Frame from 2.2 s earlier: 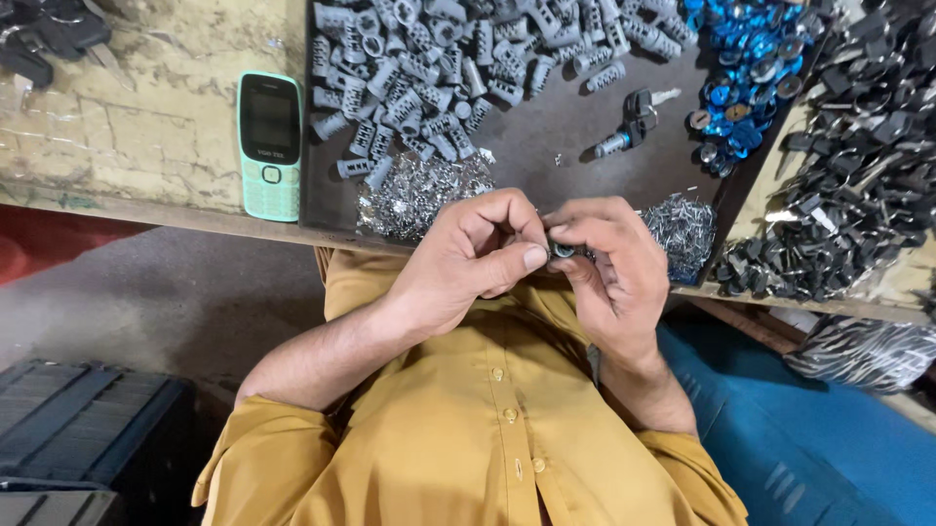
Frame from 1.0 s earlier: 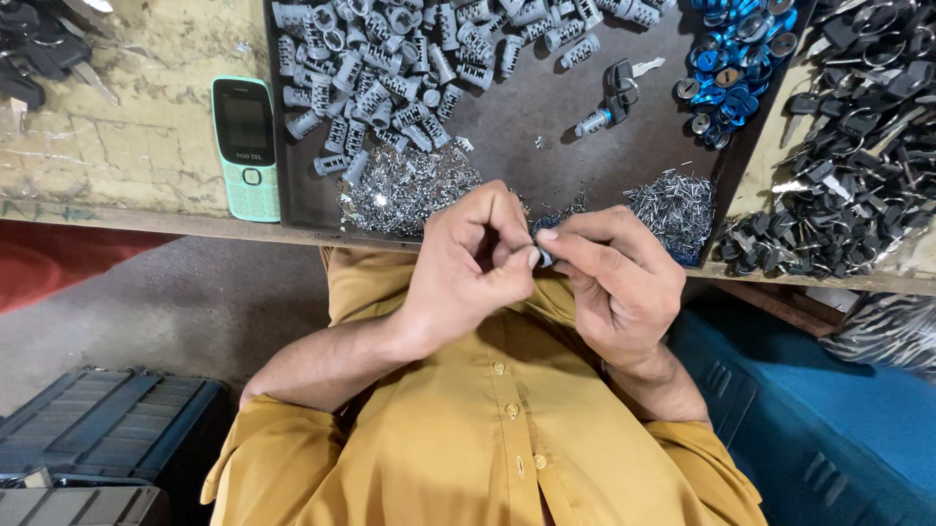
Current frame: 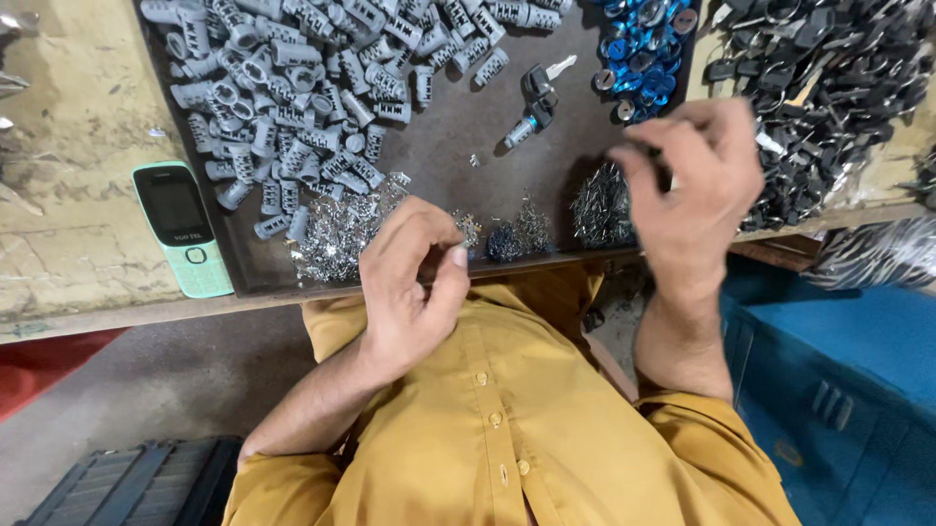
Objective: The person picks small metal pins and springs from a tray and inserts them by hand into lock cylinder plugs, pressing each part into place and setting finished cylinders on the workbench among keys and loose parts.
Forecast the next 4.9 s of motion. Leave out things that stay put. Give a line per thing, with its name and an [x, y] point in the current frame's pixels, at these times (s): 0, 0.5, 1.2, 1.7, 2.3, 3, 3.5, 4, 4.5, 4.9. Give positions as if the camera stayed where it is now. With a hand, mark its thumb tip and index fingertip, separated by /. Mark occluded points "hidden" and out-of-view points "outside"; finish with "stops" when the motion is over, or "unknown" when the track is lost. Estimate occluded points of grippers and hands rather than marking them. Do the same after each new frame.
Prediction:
gray lock cylinder plug: hidden hidden hidden [456, 243] [438, 233] [446, 252] [452, 266] [472, 278] [492, 289] [455, 274]
blue round lock cap: hidden [565, 217] [492, 263] [467, 241] [450, 234] [483, 264] [470, 262] [472, 287] [499, 292] [470, 280]
black keys with attached lock plug: [537, 102] [537, 102] [537, 102] [537, 102] [519, 245] [511, 254] [497, 250] [546, 277] [562, 274] [505, 278]
left hand: [456, 252]/[456, 245] [501, 265]/[494, 255] [500, 273]/[481, 241] [461, 249]/[468, 233] [451, 244]/[451, 221] [466, 275]/[473, 246] [470, 272]/[459, 243] [450, 275]/[480, 265] [474, 286]/[503, 278] [467, 285]/[465, 268]
right hand: [606, 151]/[626, 136] [585, 219]/[580, 198] [510, 307]/[508, 253] [537, 172]/[549, 100] [556, 230]/[538, 216] [512, 256]/[530, 243] [491, 261]/[467, 210] [470, 300]/[474, 261] [466, 329]/[508, 275] [500, 291]/[493, 252]

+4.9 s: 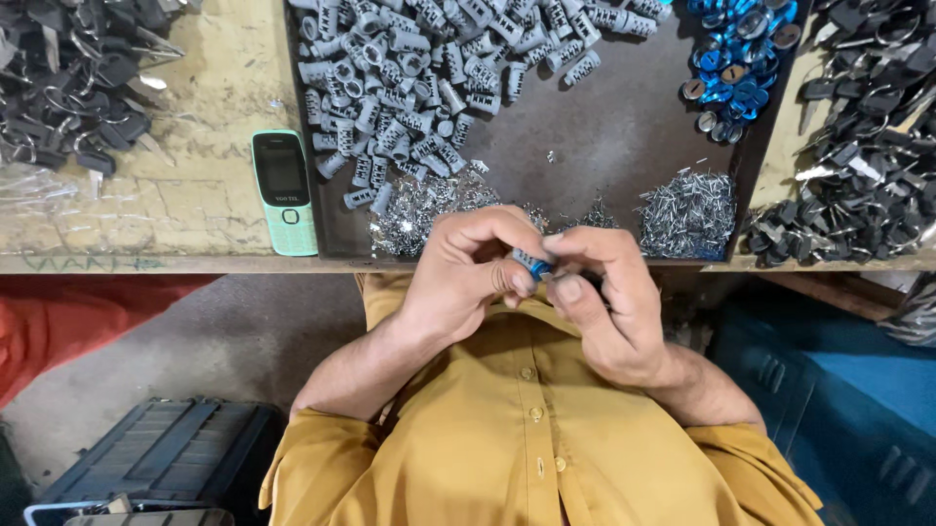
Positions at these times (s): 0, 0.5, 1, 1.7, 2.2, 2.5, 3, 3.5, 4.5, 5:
left hand: [539, 272]/[538, 257] [546, 280]/[548, 253] [478, 224]/[472, 201] [463, 202]/[466, 190] [459, 193]/[459, 180] [474, 194]/[476, 182] [468, 188]/[467, 177] [513, 206]/[517, 208] [545, 236]/[540, 236] [545, 233]/[535, 234]
right hand: [568, 285]/[566, 245] [545, 313]/[541, 221] [741, 93]/[809, 1] [541, 177]/[536, 163] [552, 163]/[557, 156] [556, 154]/[559, 143] [534, 168]/[526, 154] [541, 218]/[545, 205] [653, 186]/[686, 159] [629, 196]/[634, 180]

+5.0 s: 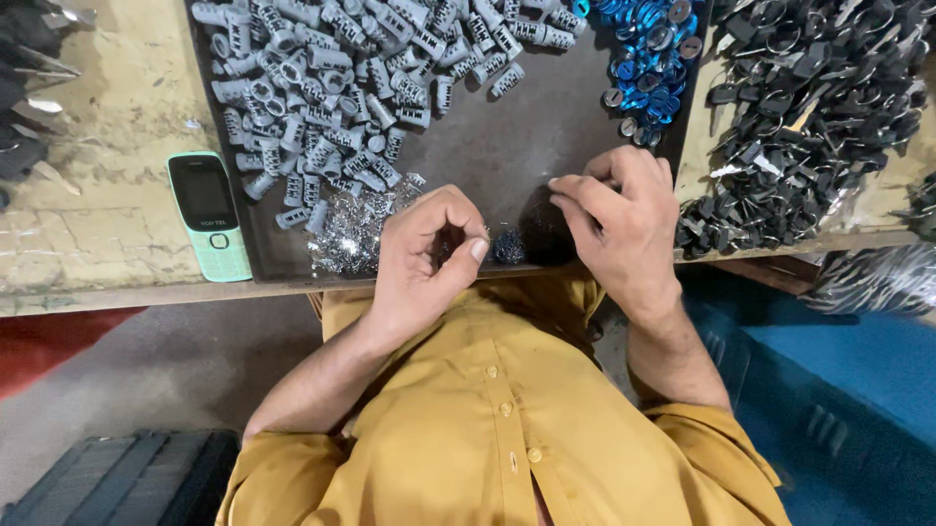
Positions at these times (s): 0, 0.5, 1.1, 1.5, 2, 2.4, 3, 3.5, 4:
left hand: [479, 243]/[468, 245] [514, 252]/[511, 253] [520, 267]/[515, 270] [519, 254]/[518, 251] [507, 251]/[503, 250] [525, 261]/[518, 263] [475, 216]/[477, 220] [427, 213]/[428, 221] [436, 223]/[437, 227]
right hand: [558, 201]/[560, 187] [541, 250]/[544, 245] [538, 262]/[544, 253] [539, 250]/[545, 232] [649, 225]/[655, 221] [635, 243]/[632, 241] [592, 193]/[600, 186] [497, 164]/[497, 130] [457, 127]/[461, 101]

